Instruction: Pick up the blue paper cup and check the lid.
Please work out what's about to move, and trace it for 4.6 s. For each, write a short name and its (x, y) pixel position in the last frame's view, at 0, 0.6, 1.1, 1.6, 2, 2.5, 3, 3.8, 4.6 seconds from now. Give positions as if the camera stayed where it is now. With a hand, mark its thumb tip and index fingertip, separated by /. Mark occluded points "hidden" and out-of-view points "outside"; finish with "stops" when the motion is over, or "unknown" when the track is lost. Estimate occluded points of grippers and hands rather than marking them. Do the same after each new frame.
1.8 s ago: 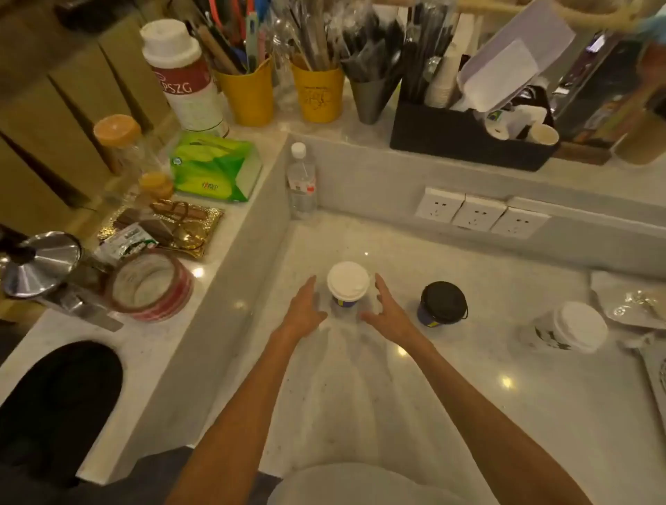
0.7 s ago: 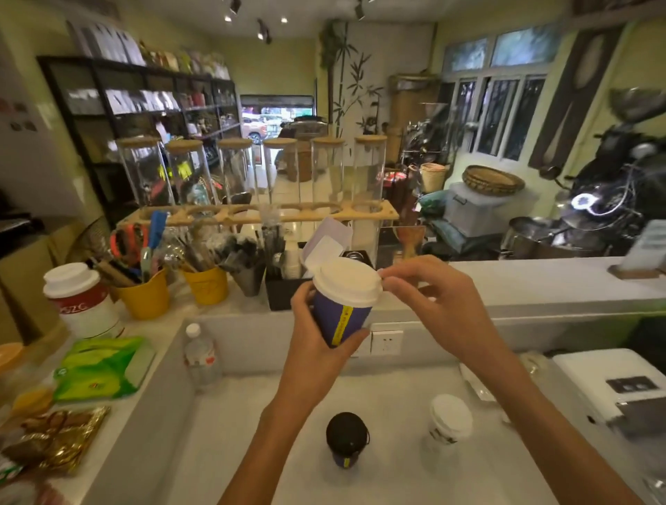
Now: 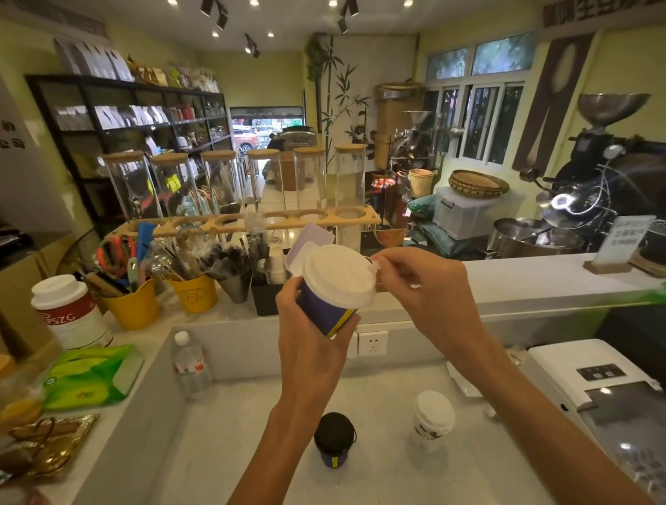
blue paper cup with white lid: (335, 289) (328, 279) (361, 280) (378, 273) (384, 274) (387, 282) (360, 269) (326, 284) (351, 278)
left hand: (361, 317)/(305, 272) (366, 304)/(292, 263) (404, 314)/(324, 265) (419, 296)/(333, 249) (418, 296)/(330, 253) (430, 285)/(367, 264) (411, 295)/(323, 243) (334, 303)/(331, 257) (381, 310)/(322, 258)
right hand: (379, 263)/(376, 255) (418, 255)/(399, 250) (461, 244)/(435, 237) (498, 256)/(464, 248) (498, 260)/(468, 252) (444, 215)/(428, 217) (428, 220)/(406, 214) (436, 262)/(399, 263) (421, 242)/(402, 239)

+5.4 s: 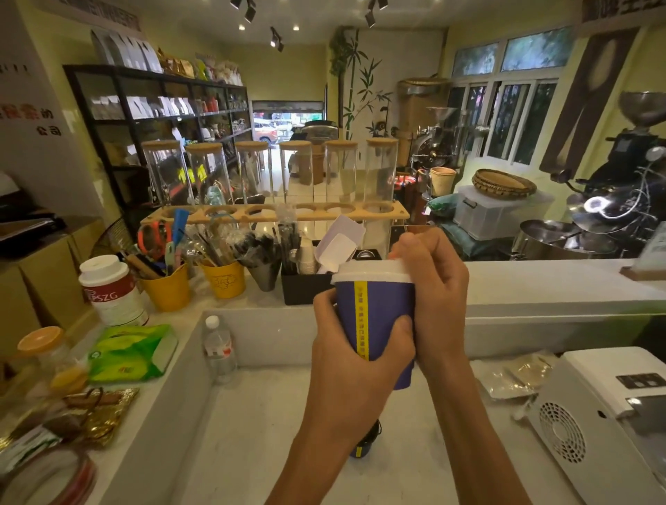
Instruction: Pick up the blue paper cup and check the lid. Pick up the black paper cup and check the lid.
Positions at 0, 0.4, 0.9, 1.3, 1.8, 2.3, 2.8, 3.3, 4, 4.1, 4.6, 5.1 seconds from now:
blue paper cup with white lid: (375, 321) (296, 307) (302, 297) (385, 287) (452, 286) (400, 301) (296, 381) (258, 432) (275, 437) stops
blue paper cup with black lid: (365, 440) (365, 440) (365, 440) (365, 440) (365, 440) (365, 440) (365, 440) (365, 440) (365, 440) (356, 432) (385, 330) (413, 264)
left hand: (416, 327)/(366, 289) (342, 333)/(286, 283) (342, 305)/(292, 273) (383, 289)/(367, 273) (438, 294)/(396, 270) (400, 312)/(358, 276) (312, 416)/(290, 365) (277, 461)/(253, 432) (318, 495)/(319, 467) (352, 463)/(335, 434) (390, 322)/(371, 313) (418, 260)/(405, 254)
right hand: (400, 238)/(397, 262) (317, 273)/(315, 256) (309, 287)/(332, 250) (404, 266)/(376, 268) (459, 267)/(428, 257) (406, 289)/(395, 272) (301, 403)/(318, 352) (262, 468)/(281, 426) (360, 435)/(360, 404) (355, 450)/(354, 408) (385, 297)/(379, 298) (438, 221)/(424, 227)

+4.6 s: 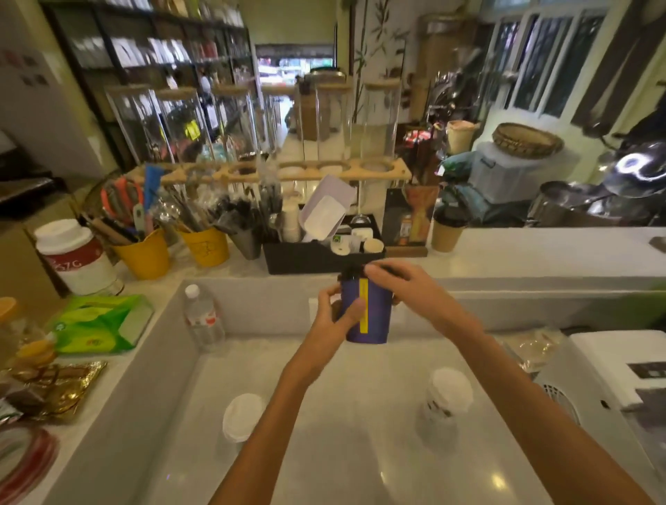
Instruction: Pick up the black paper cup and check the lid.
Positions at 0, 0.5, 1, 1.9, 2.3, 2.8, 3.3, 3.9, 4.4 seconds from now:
blue paper cup with black lid: (365, 305) (398, 231) (397, 203) (402, 205) (401, 222) (363, 204) (363, 195) (365, 190) (373, 185)
left hand: (367, 299)/(351, 286) (397, 229)/(388, 219) (413, 201)/(394, 185) (435, 226)/(376, 169) (432, 240)/(391, 191) (392, 226)/(329, 182) (413, 218)/(322, 177) (409, 218)/(328, 170) (425, 216)/(346, 160)
right hand: (363, 269)/(357, 270) (427, 178)/(411, 185) (435, 169)/(397, 178) (429, 185)/(429, 141) (430, 213)/(428, 154) (418, 206)/(412, 183) (482, 176)/(457, 173) (491, 180)/(453, 177) (493, 175)/(457, 166)

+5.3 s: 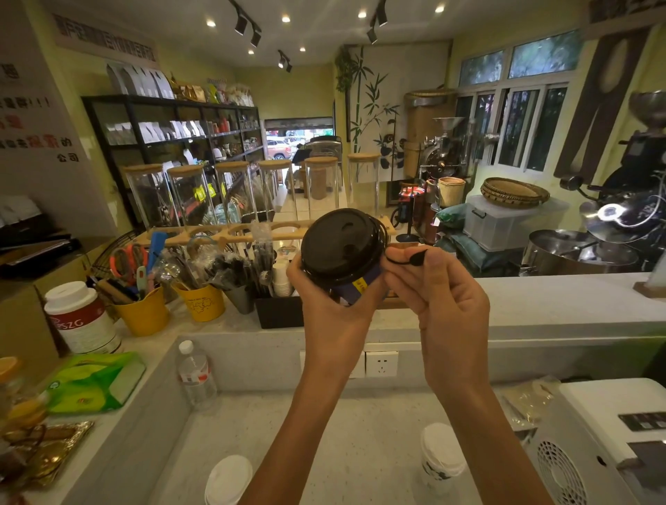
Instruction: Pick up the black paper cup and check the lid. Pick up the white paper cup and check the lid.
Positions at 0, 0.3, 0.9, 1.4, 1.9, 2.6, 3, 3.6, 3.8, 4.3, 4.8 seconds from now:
blue paper cup with black lid: (344, 255) (345, 252) (328, 317) (283, 386) (303, 418) (324, 467) (333, 481) stops
tall white jasmine-print paper cup: (441, 456) (441, 456) (441, 456) (441, 456) (441, 456) (441, 456) (441, 456) (434, 431) (421, 408) (383, 387) (361, 363)
left hand: (388, 280)/(320, 240) (383, 276)/(311, 231) (372, 333)/(302, 285) (309, 380)/(284, 357) (327, 438)/(295, 396) (330, 487)/(315, 454) outside (453, 451)/(416, 415) (434, 433)/(403, 386) (410, 422)/(375, 352) (394, 395)/(337, 334)
right hand: (434, 252)/(403, 245) (433, 257)/(406, 251) (364, 285)/(356, 282) (303, 315)/(301, 336) (304, 408)/(310, 380) (319, 466)/(333, 440) (430, 442)/(427, 429) (437, 423)/(436, 415) (425, 402)/(424, 392) (396, 406)/(400, 394) (435, 350)/(424, 330)

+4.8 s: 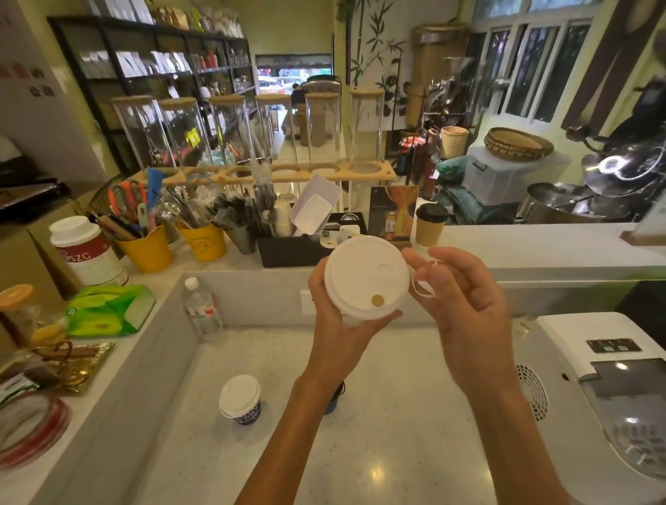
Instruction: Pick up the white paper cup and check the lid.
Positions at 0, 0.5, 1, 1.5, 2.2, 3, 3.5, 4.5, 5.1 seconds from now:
tall white jasmine-print paper cup: (366, 279) (374, 277) (368, 277) (366, 275) (388, 262) (399, 276) (393, 247) (409, 251) (398, 242)
left hand: (393, 313)/(343, 257) (399, 294)/(341, 234) (404, 303)/(342, 240) (395, 293)/(343, 240) (442, 291)/(360, 223) (414, 237)/(382, 226) (428, 258)/(365, 214) (448, 238)/(397, 207) (429, 236)/(376, 199)
right hand: (437, 262)/(427, 248) (471, 260)/(451, 243) (461, 251)/(440, 235) (440, 243)/(426, 223) (479, 244)/(464, 221) (458, 216)/(438, 204) (434, 212)/(432, 195) (436, 194)/(423, 205) (405, 205)/(419, 180)

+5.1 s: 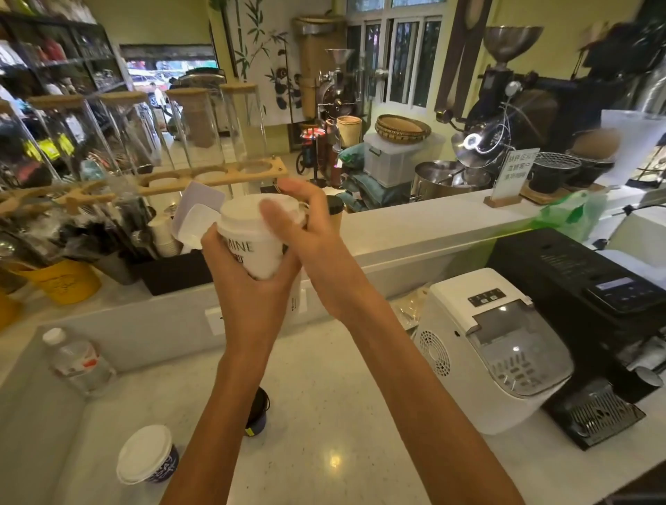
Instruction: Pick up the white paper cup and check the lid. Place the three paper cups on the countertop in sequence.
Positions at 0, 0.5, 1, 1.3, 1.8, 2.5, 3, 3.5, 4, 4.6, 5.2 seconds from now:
blue paper cup with black lid: (258, 413) (258, 413) (258, 413) (258, 413) (258, 413) (258, 413) (258, 413) (258, 413) (258, 413) (244, 384) (430, 214)
tall white jasmine-print paper cup: (264, 252) (286, 295) (303, 278) (305, 277) (293, 295) (299, 287) (383, 205) (389, 202) stops
left hand: (299, 239)/(234, 207) (305, 302)/(272, 264) (305, 281)/(274, 252) (319, 284)/(275, 254) (310, 317)/(273, 283) (315, 304)/(285, 276) (393, 218)/(373, 200) (397, 214)/(380, 199) (231, 332)/(235, 319) (252, 402)/(235, 382) (430, 227)/(411, 217)
right hand: (262, 211)/(278, 181) (298, 236)/(293, 228) (315, 240)/(297, 249) (310, 255)/(305, 250) (296, 328)/(294, 269) (300, 297)/(303, 270) (383, 225)/(388, 200) (387, 219)/(392, 202) (333, 285)/(331, 289) (250, 400)/(256, 362) (434, 213)/(424, 216)

